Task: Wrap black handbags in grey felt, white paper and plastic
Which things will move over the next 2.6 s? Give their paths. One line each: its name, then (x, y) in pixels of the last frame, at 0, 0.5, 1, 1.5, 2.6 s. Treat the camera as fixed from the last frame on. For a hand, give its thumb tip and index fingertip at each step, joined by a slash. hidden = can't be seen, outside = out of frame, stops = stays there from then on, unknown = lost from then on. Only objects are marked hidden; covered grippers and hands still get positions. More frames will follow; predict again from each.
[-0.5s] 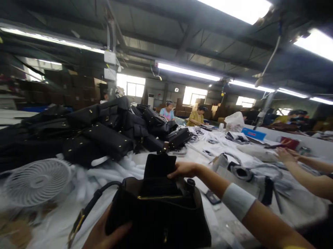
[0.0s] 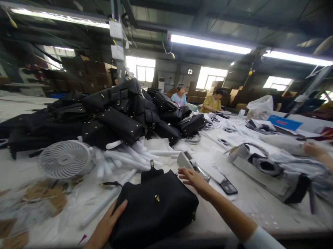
black handbag with gold clasp: (155, 206) (155, 202) (159, 201) (159, 197) (155, 198)
left hand: (122, 198)/(124, 194) (125, 235)/(133, 212) (138, 235)/(142, 207) (159, 215)/(157, 193) (133, 219)/(147, 199)
right hand: (181, 168)/(176, 171) (195, 205)/(186, 184) (196, 205)/(190, 182) (193, 196)/(187, 187) (182, 208)/(168, 200)

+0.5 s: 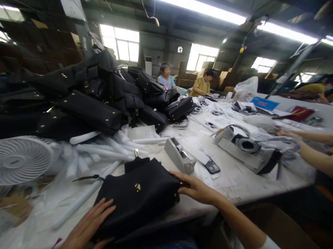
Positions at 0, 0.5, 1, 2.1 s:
left hand: (106, 232)/(113, 209) (118, 233)/(121, 205) (141, 208)/(140, 186) (114, 215)/(129, 193)
right hand: (179, 193)/(171, 173) (180, 192)/(175, 170) (178, 183)/(172, 175) (167, 195)/(153, 189)

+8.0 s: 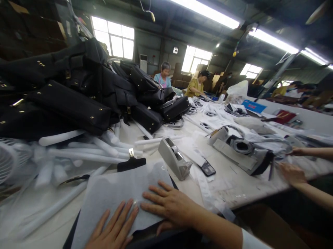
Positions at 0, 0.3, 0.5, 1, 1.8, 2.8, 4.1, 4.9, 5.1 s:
thin grey-white wrapping sheet: (125, 201) (123, 199) (127, 200) (127, 196) (126, 197) (114, 188) (120, 191) (129, 198) (130, 198)
left hand: (126, 230)/(139, 211) (124, 227)/(137, 210) (127, 229)/(138, 208) (127, 230)/(136, 206) (126, 232)/(135, 208) (114, 204)/(122, 191) (121, 221)/(129, 198) (127, 233)/(135, 212) (127, 231)/(136, 212)
right hand: (156, 234)/(143, 206) (152, 230)/(139, 206) (148, 211)/(141, 207) (144, 226)/(135, 203) (145, 226)/(134, 205) (141, 206)/(141, 204) (136, 215)/(126, 199) (144, 231)/(142, 206) (143, 213)/(146, 213)

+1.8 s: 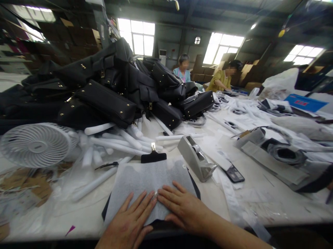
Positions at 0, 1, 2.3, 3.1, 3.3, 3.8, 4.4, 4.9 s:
thin grey-white wrapping sheet: (149, 188) (138, 178) (144, 183) (151, 190) stops
left hand: (149, 221)/(157, 201) (139, 193)/(145, 182) (145, 209)/(152, 190) (149, 221)/(157, 204) (149, 219)/(157, 204) (148, 219)/(157, 204) (146, 215)/(157, 203) (141, 215)/(157, 202)
right hand: (167, 220)/(156, 198) (164, 200)/(163, 198) (160, 208)/(151, 191) (165, 223)/(163, 200) (164, 207)/(166, 207) (164, 207)/(156, 197) (161, 208)/(156, 199) (165, 206)/(155, 193)

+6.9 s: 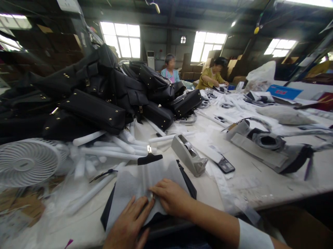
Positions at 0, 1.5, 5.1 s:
thin grey-white wrapping sheet: (147, 189) (147, 191) (145, 178)
left hand: (138, 223)/(154, 201) (144, 214)/(154, 203) unknown
right hand: (160, 198)/(148, 191) (160, 213)/(155, 187) (159, 172)/(158, 174)

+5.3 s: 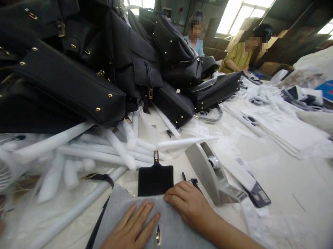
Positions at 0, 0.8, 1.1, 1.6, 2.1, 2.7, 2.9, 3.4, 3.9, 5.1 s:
black handbag with gold clasp: (155, 225) (155, 225) (155, 225) (158, 217) (157, 223) (156, 222) (156, 224) (155, 227) (153, 227) (153, 225)
thin grey-white wrapping sheet: (152, 223) (153, 236) (152, 235) (159, 232) (155, 243) (153, 248) outside outside outside outside
left hand: (150, 242)/(159, 217) outside/(161, 225) outside/(161, 226) outside/(162, 223) outside/(161, 225) outside/(152, 233) outside/(152, 239) outside/(153, 242) outside outside/(155, 246)
right hand: (170, 201)/(166, 201) outside/(167, 219) outside/(166, 221) (158, 163)/(157, 157) (159, 232)/(149, 233) outside outside outside outside outside/(153, 233)

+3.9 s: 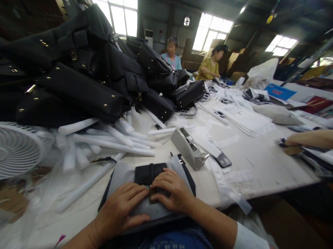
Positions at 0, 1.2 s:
right hand: (152, 199)/(152, 190) (152, 203)/(149, 181)

